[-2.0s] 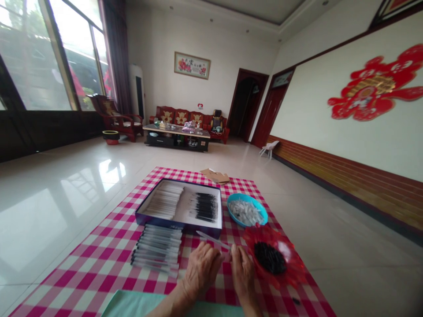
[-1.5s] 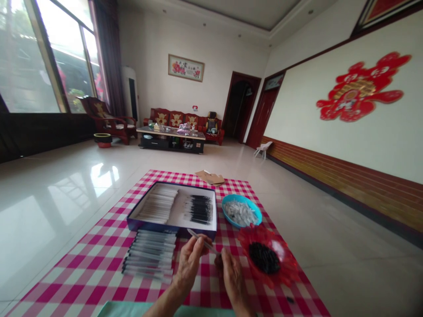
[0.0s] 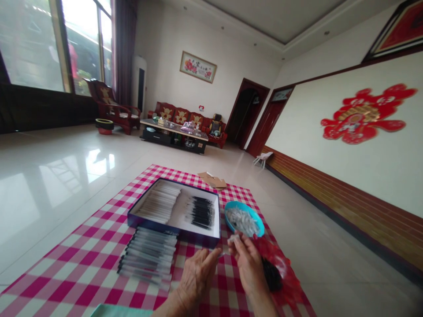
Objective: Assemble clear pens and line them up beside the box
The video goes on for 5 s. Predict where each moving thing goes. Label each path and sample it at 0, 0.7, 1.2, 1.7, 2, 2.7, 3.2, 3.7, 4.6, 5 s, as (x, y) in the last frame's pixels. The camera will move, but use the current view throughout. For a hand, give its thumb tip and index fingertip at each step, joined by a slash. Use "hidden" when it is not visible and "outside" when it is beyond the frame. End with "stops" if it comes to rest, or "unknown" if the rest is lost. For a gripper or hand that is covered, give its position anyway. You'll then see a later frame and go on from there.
clear pen: (217, 255) (215, 259) (215, 260) (214, 261) (214, 263) (215, 263) (202, 256) (146, 288) (147, 286) (148, 283)
clear pen cap: (234, 239) (225, 256) (222, 255) (220, 256) (220, 257) (223, 259) (212, 255) hidden hidden hidden
left hand: (213, 260)/(221, 252) (214, 263)/(220, 255) (214, 261)/(216, 264) (212, 264)/(217, 258) (211, 265)/(218, 255) (212, 267)/(216, 260) (193, 264)/(201, 259) (143, 287)/(153, 285) (143, 283)/(152, 284) (154, 281)/(161, 283)
right hand: (237, 236)/(235, 231) (227, 256)/(224, 249) (225, 255)/(221, 247) (224, 256)/(220, 250) (225, 256)/(220, 251) (226, 257)/(221, 254) (233, 257)/(225, 252) (220, 261)/(216, 255) (173, 310)/(167, 289) (179, 299)/(173, 291)

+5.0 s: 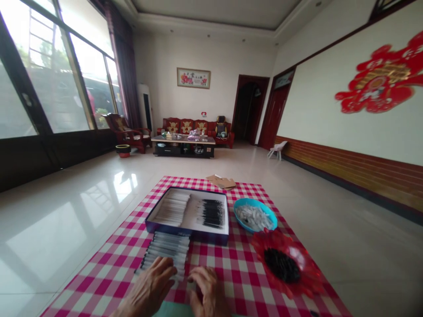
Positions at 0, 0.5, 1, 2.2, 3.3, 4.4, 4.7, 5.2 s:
clear pen: (165, 276) (154, 277) stops
clear pen barrel: hidden hidden (172, 213) (181, 237) (222, 254) (227, 249) (226, 252) (228, 255)
black ink refill: hidden hidden hidden (206, 220) (248, 243) (236, 247) (231, 249) hidden
left hand: (172, 276)/(178, 278) (173, 219)/(177, 218) (173, 221)/(175, 223) (183, 236)/(187, 237) (228, 257)/(232, 256) (229, 260)/(235, 248) (227, 257)/(232, 250) (229, 261)/(234, 254)
right hand: (194, 291)/(188, 284) (209, 268)/(204, 268) (212, 229)/(205, 227) (201, 222)/(202, 218) (253, 240)/(252, 239) (238, 252)/(237, 248) (237, 252)/(231, 248) (292, 275)/(279, 271)

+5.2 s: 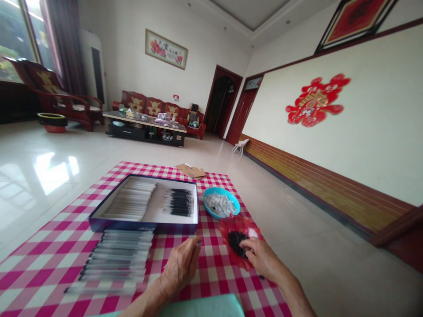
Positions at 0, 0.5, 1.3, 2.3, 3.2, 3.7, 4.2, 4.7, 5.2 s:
clear pen barrel: (196, 244) (193, 243) (186, 249) (188, 249) (188, 250) (188, 248) (190, 249) (189, 245) (187, 246)
black pen tip: hidden (243, 242) (205, 243) stops
left hand: (197, 250)/(202, 242) (197, 248)/(202, 241) (197, 246)/(203, 242) (199, 248)/(204, 250) (199, 247)/(200, 254) (198, 247)/(199, 253) (198, 249)/(200, 255) (198, 246)/(201, 252) (198, 247)/(202, 250)
right hand: (249, 251)/(239, 249) (245, 242)/(243, 245) (206, 242)/(204, 235) (206, 245)/(204, 241) (207, 239)/(203, 244) (203, 239)/(202, 252) (205, 242)/(203, 252) (205, 243)/(201, 248) (206, 241)/(202, 248)

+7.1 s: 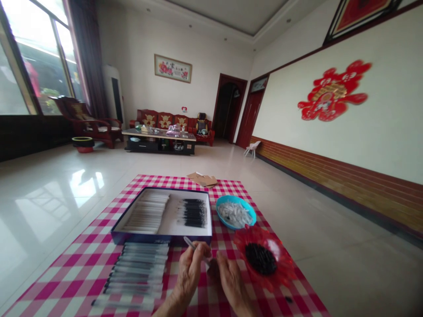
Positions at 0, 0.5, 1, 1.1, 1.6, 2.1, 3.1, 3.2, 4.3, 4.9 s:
clear pen barrel: (197, 251) (204, 250) (204, 245) (204, 247) (210, 249) (211, 254) (213, 262) (213, 262) (209, 257) (180, 264)
clear pen cap: hidden hidden (224, 209) (224, 210) (223, 242) (223, 245) (222, 250) (222, 249) (218, 248) (194, 259)
left hand: (202, 246)/(208, 254) (208, 252)/(210, 237) (203, 252)/(210, 237) (204, 252)/(210, 238) (208, 257)/(214, 243) (210, 260)/(218, 246) (218, 258)/(219, 276) (219, 256)/(218, 275) (207, 261)/(214, 261) (180, 266)/(184, 267)
right hand: (219, 253)/(211, 273) (227, 213)/(223, 212) (223, 211)/(221, 209) (223, 212)/(221, 208) (224, 245)/(224, 236) (227, 245)/(225, 239) (226, 246)/(223, 241) (225, 246)/(222, 241) (220, 246)/(218, 242) (222, 249)/(218, 242)

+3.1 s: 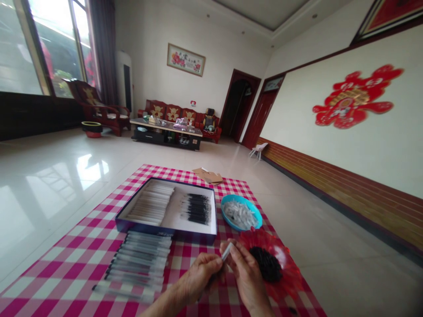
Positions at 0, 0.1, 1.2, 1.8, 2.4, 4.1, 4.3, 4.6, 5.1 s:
clear pen barrel: (218, 262) (218, 262) (213, 256) (184, 260) (133, 294) (123, 294) stops
clear pen cap: (227, 250) (227, 250) (223, 248) (198, 256) hidden hidden hidden hidden hidden
clear pen barrel: hidden hidden hidden hidden hidden hidden hidden (156, 196) (174, 198)
left hand: (224, 259)/(223, 277) (225, 257)/(222, 276) (210, 260)/(217, 260) (184, 262)/(187, 264) (136, 291)/(146, 286) (156, 207)/(161, 203) (155, 207)/(160, 202) (159, 200)/(162, 200) (177, 201)/(180, 195)
right hand: (233, 247)/(228, 242) (232, 247)/(228, 241) (226, 246)/(223, 241) (227, 249)/(222, 241) (219, 251)/(214, 244) unknown

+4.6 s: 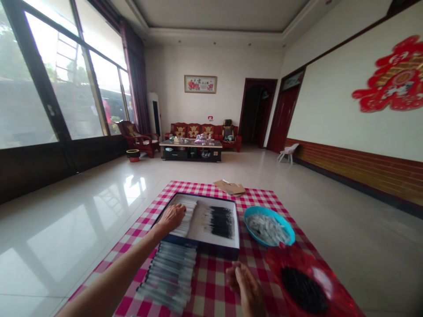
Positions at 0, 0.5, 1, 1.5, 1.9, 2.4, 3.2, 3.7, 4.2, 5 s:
clear pen barrel: (181, 210) (195, 211) (194, 210) (194, 210) (195, 211) (209, 222) (231, 244) (231, 241) (232, 244) (234, 247)
black ink refill: hidden hidden hidden (212, 231) (213, 229) (233, 225) (249, 239) (238, 238) hidden hidden
left hand: (184, 214)/(186, 214) (198, 214)/(201, 208) (196, 211)/(199, 207) (195, 212)/(199, 209) (196, 213)/(200, 209) (212, 222)/(217, 219) (235, 245)/(240, 250) (235, 242)/(240, 238) (236, 246)/(243, 242) (239, 250)/(245, 251)
right hand: (240, 267)/(233, 264) (225, 243)/(219, 238) (214, 233)/(209, 237) (216, 233)/(210, 235) (216, 234)/(212, 236) (233, 215)/(239, 206) (261, 233)/(266, 226) (242, 237)/(238, 238) (290, 273)/(281, 268) (274, 254)/(271, 247)

